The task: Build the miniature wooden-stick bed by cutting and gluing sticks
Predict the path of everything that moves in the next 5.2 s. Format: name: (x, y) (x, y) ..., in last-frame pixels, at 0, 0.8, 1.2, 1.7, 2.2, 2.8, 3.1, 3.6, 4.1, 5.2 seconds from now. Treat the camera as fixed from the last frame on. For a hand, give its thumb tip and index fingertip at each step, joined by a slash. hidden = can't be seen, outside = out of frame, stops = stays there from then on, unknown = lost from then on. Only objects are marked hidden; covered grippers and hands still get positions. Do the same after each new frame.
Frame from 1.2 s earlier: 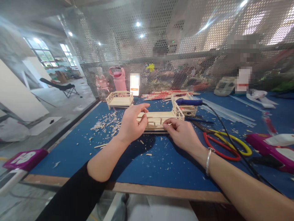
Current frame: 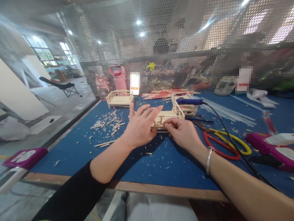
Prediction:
short wooden stick piece: (162, 125) (160, 131) (162, 123) (161, 123) (161, 122) (161, 120) (160, 121) (161, 122) hidden (161, 124)
left hand: (154, 127)/(162, 107) (139, 110)/(141, 102) (154, 128)/(160, 104) (152, 123)/(166, 101) (155, 121)/(168, 101) (155, 123)/(164, 99) (156, 123)/(165, 98) (157, 122)/(164, 98) (156, 122)/(164, 99) (151, 123)/(163, 103)
right hand: (165, 124)/(163, 128) (164, 130)/(163, 134) (162, 124)/(162, 126) (161, 123)/(162, 126) (162, 123)/(162, 125) (163, 122)/(159, 121) (161, 122)/(158, 124) (161, 122)/(161, 124) (161, 124)/(160, 122) (161, 125)/(160, 127)

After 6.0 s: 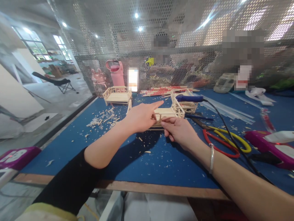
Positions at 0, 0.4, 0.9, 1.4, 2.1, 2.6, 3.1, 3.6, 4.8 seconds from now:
short wooden stick piece: (160, 122) (161, 120) (173, 128) (159, 123) (159, 121) (160, 121) (160, 136) (163, 153) (160, 150)
scissors with red and yellow handles: (217, 136) (217, 136) (217, 136) (217, 136) (217, 136) (217, 136) (217, 136) (217, 136) (231, 193)
left hand: (154, 119)/(163, 101) (154, 119)/(163, 103) (158, 120)/(162, 102) (155, 120)/(163, 102) (141, 116)/(152, 97) (151, 119)/(166, 95) (161, 140)/(162, 140) (163, 155)/(169, 150) (162, 150)/(162, 153)
right hand: (160, 122)/(159, 125) (162, 121)/(159, 123) (180, 127)/(182, 136) (161, 124)/(159, 125) (160, 122)/(160, 123) (161, 123)/(160, 123) (162, 137)/(164, 141) (201, 134)/(198, 134) (200, 180)/(198, 166)

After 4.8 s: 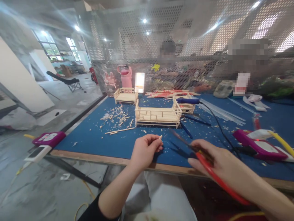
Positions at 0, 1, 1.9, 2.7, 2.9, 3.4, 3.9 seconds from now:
short wooden stick piece: (160, 138) (156, 141) (155, 143) (159, 137) (177, 145) (177, 146) (178, 147)
scissors with red and yellow handles: (205, 159) (177, 152) (176, 153) (195, 152) (196, 143) (198, 139) (200, 139)
left hand: (162, 138)/(162, 140) (161, 143)/(166, 144) (158, 142)/(164, 142) (160, 138)/(162, 139) (175, 146)/(177, 149) (143, 136)/(149, 126) (125, 125)/(126, 120)
right hand: (189, 158)/(189, 151) (170, 158)/(176, 152) (179, 156)/(174, 153) (186, 152)/(191, 158) (181, 143)/(185, 147) (177, 143)/(184, 145) (180, 144)/(188, 146)

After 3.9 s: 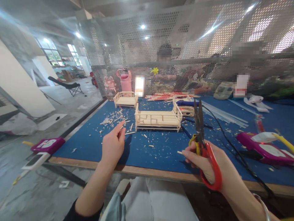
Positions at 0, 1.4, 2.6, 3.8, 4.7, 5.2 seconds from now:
short wooden stick piece: (181, 153) (161, 135) (157, 139) (145, 150) (143, 148) (172, 165)
scissors with red and yellow handles: (203, 145) (179, 154) (176, 160) (192, 140) (205, 149) (205, 149)
left hand: (125, 130)/(126, 124) (159, 136)/(164, 139) (155, 140)/(157, 147) (144, 152)/(145, 154) (142, 150)/(143, 152) (168, 164)/(172, 170)
right hand: (182, 150)/(190, 152) (168, 158)/(170, 159) (178, 160)/(181, 163) (207, 146)/(226, 160) (200, 123)/(199, 124) unknown

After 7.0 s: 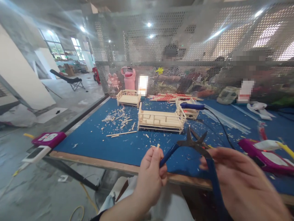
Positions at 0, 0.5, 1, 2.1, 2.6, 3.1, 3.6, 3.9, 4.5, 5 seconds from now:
short wooden stick piece: (158, 147) (153, 144) (165, 143) (170, 144) (170, 146) (171, 145) (171, 146) stops
blue-handled cutting pliers: (194, 148) (178, 137) (201, 147) (180, 151) (180, 152) (181, 152) (182, 152) (181, 152) (181, 153) (194, 138)
left hand: (160, 146)/(159, 158) (156, 142)/(156, 154) (166, 143)/(171, 156) (170, 146)/(171, 155) (170, 148)/(176, 156) (169, 146)/(174, 155) (171, 148)/(172, 157) (172, 149)/(173, 158) (170, 148)/(173, 159) (170, 147)/(173, 155)
right hand: (217, 177)/(219, 152) (185, 158)/(177, 154) (190, 185)/(177, 145) (195, 170)/(171, 144) (196, 175)/(168, 148) (195, 173)/(168, 147) (189, 169)/(172, 151) (188, 166)/(175, 152) (189, 166)/(187, 170) (199, 162)/(183, 147)

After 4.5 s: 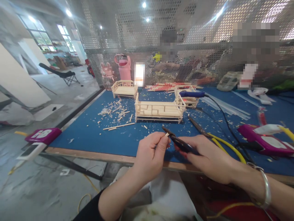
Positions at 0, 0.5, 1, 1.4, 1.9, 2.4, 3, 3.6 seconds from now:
short wooden stick piece: (166, 135) (166, 136) (168, 134) (162, 118) (184, 146) (168, 115) (164, 114) (163, 112)
blue-handled cutting pliers: (179, 142) (192, 126) (195, 116) (194, 113) (193, 107) stops
left hand: (167, 138)/(170, 149) (167, 137)/(171, 145) (170, 137)/(168, 144) (162, 120)/(157, 125) (156, 110)/(155, 106) (147, 109)/(159, 99) (159, 114)/(170, 95) (161, 110)/(171, 93)
right hand: (186, 154)/(184, 159) (197, 150)/(181, 137) (195, 118)/(204, 118) (167, 119)/(164, 121) (190, 144)/(185, 148) (173, 115)/(170, 118) (165, 113)/(164, 116) (164, 113)/(164, 113)

